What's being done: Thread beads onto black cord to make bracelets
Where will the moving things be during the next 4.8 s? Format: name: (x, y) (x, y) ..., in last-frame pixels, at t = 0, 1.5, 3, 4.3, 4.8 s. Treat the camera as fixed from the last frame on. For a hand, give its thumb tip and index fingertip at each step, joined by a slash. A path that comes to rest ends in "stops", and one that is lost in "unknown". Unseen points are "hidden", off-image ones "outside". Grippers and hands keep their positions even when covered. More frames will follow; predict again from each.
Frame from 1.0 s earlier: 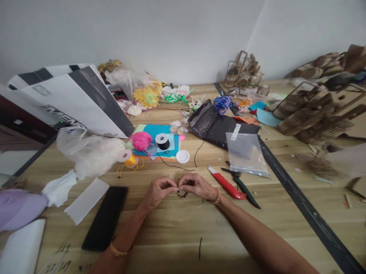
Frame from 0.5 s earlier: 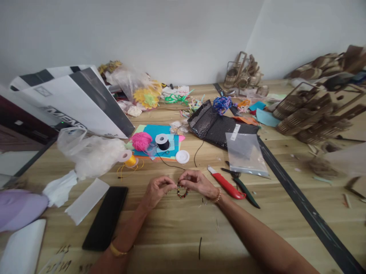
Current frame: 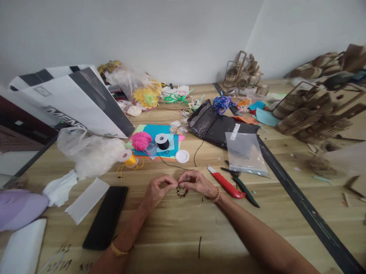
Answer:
left hand: (177, 185)/(175, 188) (165, 188)/(165, 191) (162, 192)/(166, 194) (176, 187)/(175, 186) (176, 187)/(176, 186)

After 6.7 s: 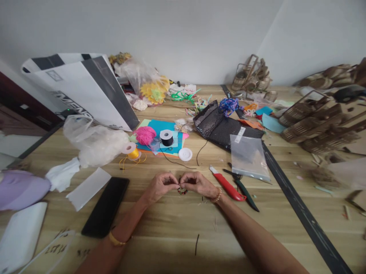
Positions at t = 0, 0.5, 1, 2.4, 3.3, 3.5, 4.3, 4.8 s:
left hand: (180, 187)/(177, 186) (177, 181)/(176, 182) (178, 181)/(177, 182) (171, 175)/(172, 177) (163, 184)/(165, 185) (162, 185)/(163, 188) (165, 183)/(165, 185) (175, 182)/(173, 179)
right hand: (180, 187)/(181, 188) (183, 181)/(182, 180) (184, 181)/(182, 178) (187, 170)/(188, 174) stops

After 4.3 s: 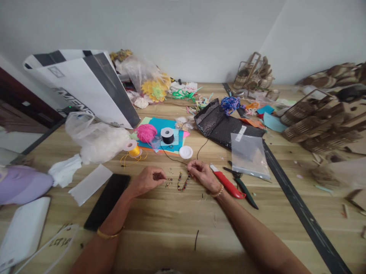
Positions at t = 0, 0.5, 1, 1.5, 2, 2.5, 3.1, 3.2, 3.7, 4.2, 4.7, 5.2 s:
left hand: (165, 180)/(165, 182) (175, 179)/(174, 177) (176, 179)/(175, 176) (177, 179)/(175, 176) (177, 179)/(177, 177) (178, 180)/(177, 177) (177, 180)/(176, 178) (177, 180)/(176, 178) (177, 179)/(176, 177) (178, 180)/(178, 178) (180, 181)/(179, 180) (180, 181)/(178, 181)
right hand: (187, 168)/(189, 170) (187, 167)/(189, 170) (183, 176)/(184, 179) (182, 177)/(184, 179) (182, 178)/(183, 180) (182, 179)/(182, 181) (182, 178)/(184, 180) (183, 177)/(184, 179) (182, 178)/(183, 180) stops

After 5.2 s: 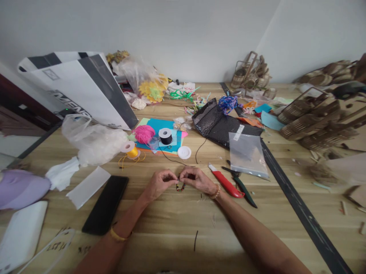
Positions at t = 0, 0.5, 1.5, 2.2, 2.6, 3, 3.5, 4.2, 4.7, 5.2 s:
beaded bracelet strand on black cord: (180, 189) (180, 189) (181, 188) (180, 187) (179, 188) (180, 188) (188, 186) (189, 185) stops
left hand: (179, 182)/(176, 182) (178, 181)/(177, 182) (174, 174)/(175, 173) (174, 175)/(175, 174) (175, 176)/(177, 175) (176, 177)/(178, 175) (182, 186)/(182, 185) (184, 191)/(184, 192) (182, 182)/(193, 179) (181, 181)/(194, 178)
right hand: (179, 180)/(180, 182) (179, 180)/(181, 182) (184, 173)/(183, 171) (184, 177)/(185, 177) (179, 179)/(174, 173) (179, 178)/(178, 178) (189, 167)/(189, 169) (189, 167)/(191, 169) (190, 166)/(190, 169) (194, 165)/(192, 167)

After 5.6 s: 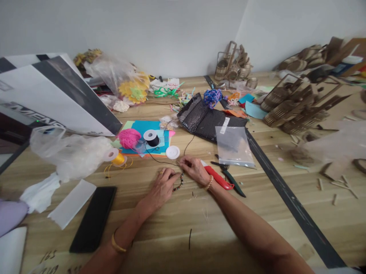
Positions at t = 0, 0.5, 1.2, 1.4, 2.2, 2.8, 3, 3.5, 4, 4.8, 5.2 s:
left hand: (171, 182)/(184, 176) (170, 182)/(183, 176) (172, 181)/(183, 177) (172, 181)/(183, 177) (171, 182)/(183, 179) (171, 183)/(182, 184) (171, 183)/(183, 183) (172, 183)/(182, 186) (170, 184)/(181, 186) (168, 185)/(180, 188) (167, 185)/(177, 190)

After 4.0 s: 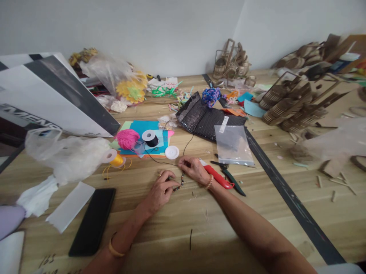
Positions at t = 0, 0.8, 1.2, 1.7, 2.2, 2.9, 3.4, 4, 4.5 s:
left hand: (169, 184)/(181, 186) (167, 185)/(179, 189) (167, 186)/(177, 190) (166, 186)/(177, 191) (166, 186)/(175, 193) (164, 187)/(172, 195) (166, 189)/(168, 189) (166, 192)/(163, 193) (164, 187)/(162, 190)

